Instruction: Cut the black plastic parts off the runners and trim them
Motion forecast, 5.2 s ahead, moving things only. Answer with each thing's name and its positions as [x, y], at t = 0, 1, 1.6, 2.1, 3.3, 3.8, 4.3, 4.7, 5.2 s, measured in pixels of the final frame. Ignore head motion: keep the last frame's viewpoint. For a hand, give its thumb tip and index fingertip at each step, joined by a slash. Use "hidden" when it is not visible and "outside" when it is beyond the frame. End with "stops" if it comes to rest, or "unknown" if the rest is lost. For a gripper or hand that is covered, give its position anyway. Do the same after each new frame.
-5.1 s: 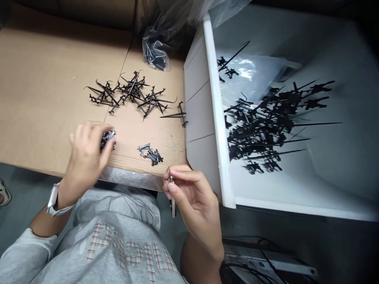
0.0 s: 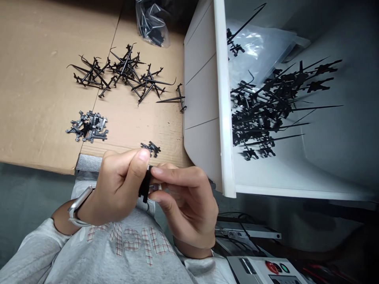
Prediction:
metal utility knife: [156, 188] [158, 195] [158, 198] [157, 198] [153, 202] [152, 204] [152, 204] [151, 204] [148, 203]
small black plastic part: [145, 185] [148, 193] [147, 196] [146, 197] [143, 202] [142, 203] [142, 202] [142, 202] [139, 201]
left hand: [150, 150]/[135, 188] [153, 158]/[133, 192] [155, 159]/[133, 198] [149, 158]/[133, 197] [150, 162]/[131, 200] [149, 164]/[130, 203] [149, 163]/[126, 201] [150, 162]/[126, 202] [148, 163]/[122, 200]
right hand: [141, 196]/[151, 169] [140, 205]/[159, 184] [144, 200]/[153, 185] [142, 202]/[157, 188] [141, 210]/[155, 193] [137, 211]/[157, 194] [137, 209]/[154, 194] [134, 210]/[149, 195] [132, 208]/[151, 194]

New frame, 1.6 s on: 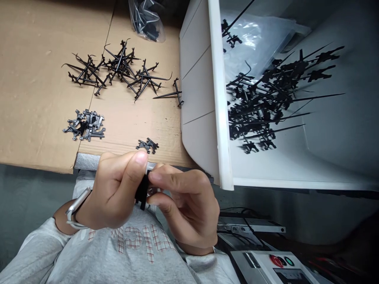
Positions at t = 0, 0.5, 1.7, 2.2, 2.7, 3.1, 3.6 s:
metal utility knife: [153, 192] [152, 192] [148, 197] [146, 197] [146, 198] [145, 198] [142, 197]
small black plastic part: [142, 191] [142, 192] [138, 196] [137, 198] [137, 197] [137, 196] [134, 196]
left hand: [149, 154]/[129, 193] [144, 153]/[129, 193] [144, 157]/[127, 196] [143, 159]/[126, 199] [143, 158]/[122, 196] [144, 156]/[122, 198] [142, 158]/[118, 195]
right hand: [140, 195]/[145, 178] [138, 197]/[148, 180] [137, 205]/[148, 186] [133, 206]/[148, 186] [134, 205]/[146, 187] [130, 206]/[141, 188] [129, 203]/[142, 187]

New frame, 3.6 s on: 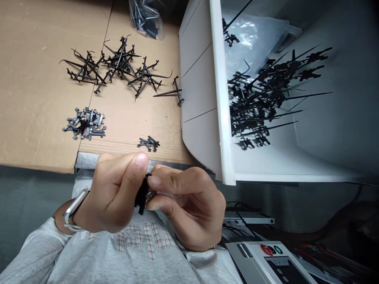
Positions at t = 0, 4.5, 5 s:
right hand: [135, 202]/[155, 185] [143, 205]/[155, 188] [146, 201]/[149, 188]

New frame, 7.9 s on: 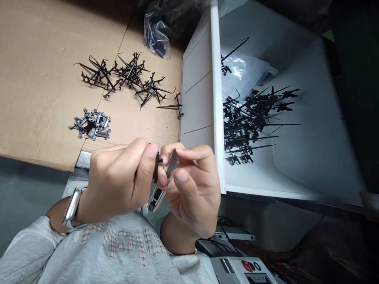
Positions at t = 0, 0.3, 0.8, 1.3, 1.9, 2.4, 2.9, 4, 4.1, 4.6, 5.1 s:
metal utility knife: [164, 181] [169, 182] [166, 185] [169, 187] [171, 187] [163, 174] [170, 179] [166, 186] [167, 187] [171, 188] [175, 190]
small black plastic part: [156, 167] [146, 159] [138, 160] [104, 114] [96, 108] stops
small black plastic part: [169, 151] [169, 151] [169, 151] [169, 151] [147, 146] [142, 147] [155, 169] [152, 176] [153, 178] [154, 184] [153, 187]
left hand: [145, 142]/[138, 178] [137, 138]/[129, 172] [131, 139]/[121, 171] [101, 110]/[92, 125] [139, 146]/[141, 146] [135, 147]/[144, 141] [161, 182]/[159, 164] [171, 164]/[146, 191] [172, 167]/[148, 194] [175, 172]/[149, 205] [174, 176]/[150, 212]
right hand: [175, 167]/[182, 156] [167, 166]/[186, 155] [170, 170]/[180, 160] [172, 171]/[180, 163] [172, 170]/[177, 164] [155, 162]/[163, 154] [165, 168]/[186, 158] [144, 193]/[175, 167] unknown

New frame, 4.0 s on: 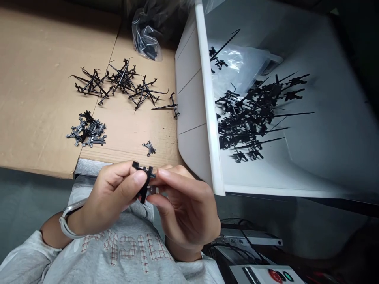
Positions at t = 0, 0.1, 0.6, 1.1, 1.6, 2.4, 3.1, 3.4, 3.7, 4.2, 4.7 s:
metal utility knife: [154, 189] [154, 190] [157, 191] [159, 193] [168, 183] [165, 182] [153, 190] [153, 193] [152, 192] [152, 191] [155, 192]
small black plastic part: [144, 180] [145, 181] [148, 187] [146, 190] [138, 180] [134, 169] [143, 182] stops
left hand: [153, 167]/[137, 195] [155, 169]/[138, 198] [158, 174]/[140, 209] [157, 179]/[140, 217] [145, 174]/[138, 197] [136, 158]/[126, 184] [142, 172]/[143, 198] [140, 172]/[143, 200] [147, 172]/[143, 198] [153, 171]/[142, 199] [149, 170]/[141, 198]

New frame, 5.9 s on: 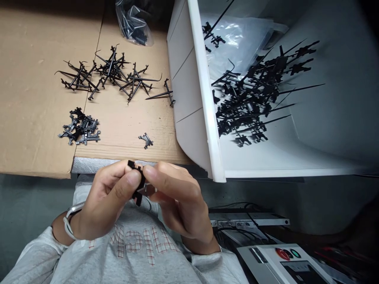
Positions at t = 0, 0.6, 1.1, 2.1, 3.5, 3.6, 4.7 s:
metal utility knife: [149, 190] [149, 190] [166, 175] [171, 156] [162, 161] [158, 163] [157, 166]
small black plastic part: [139, 181] [139, 182] [131, 161] [136, 167] hidden hidden hidden
small black plastic part: [146, 140] [146, 140] [146, 140] [146, 140] [140, 148] [141, 151] [145, 164]
left hand: [142, 165]/[133, 198] [137, 171]/[137, 202] [128, 147]/[123, 181] [133, 156]/[132, 190] [133, 144]/[139, 154] [138, 147]/[137, 159] [137, 170]/[143, 152]
right hand: [145, 189]/[136, 165] [150, 187]/[143, 164] [167, 180]/[161, 145] [148, 156]/[136, 155] [158, 161]/[153, 130] [154, 166]/[153, 131] [146, 180]/[149, 123]

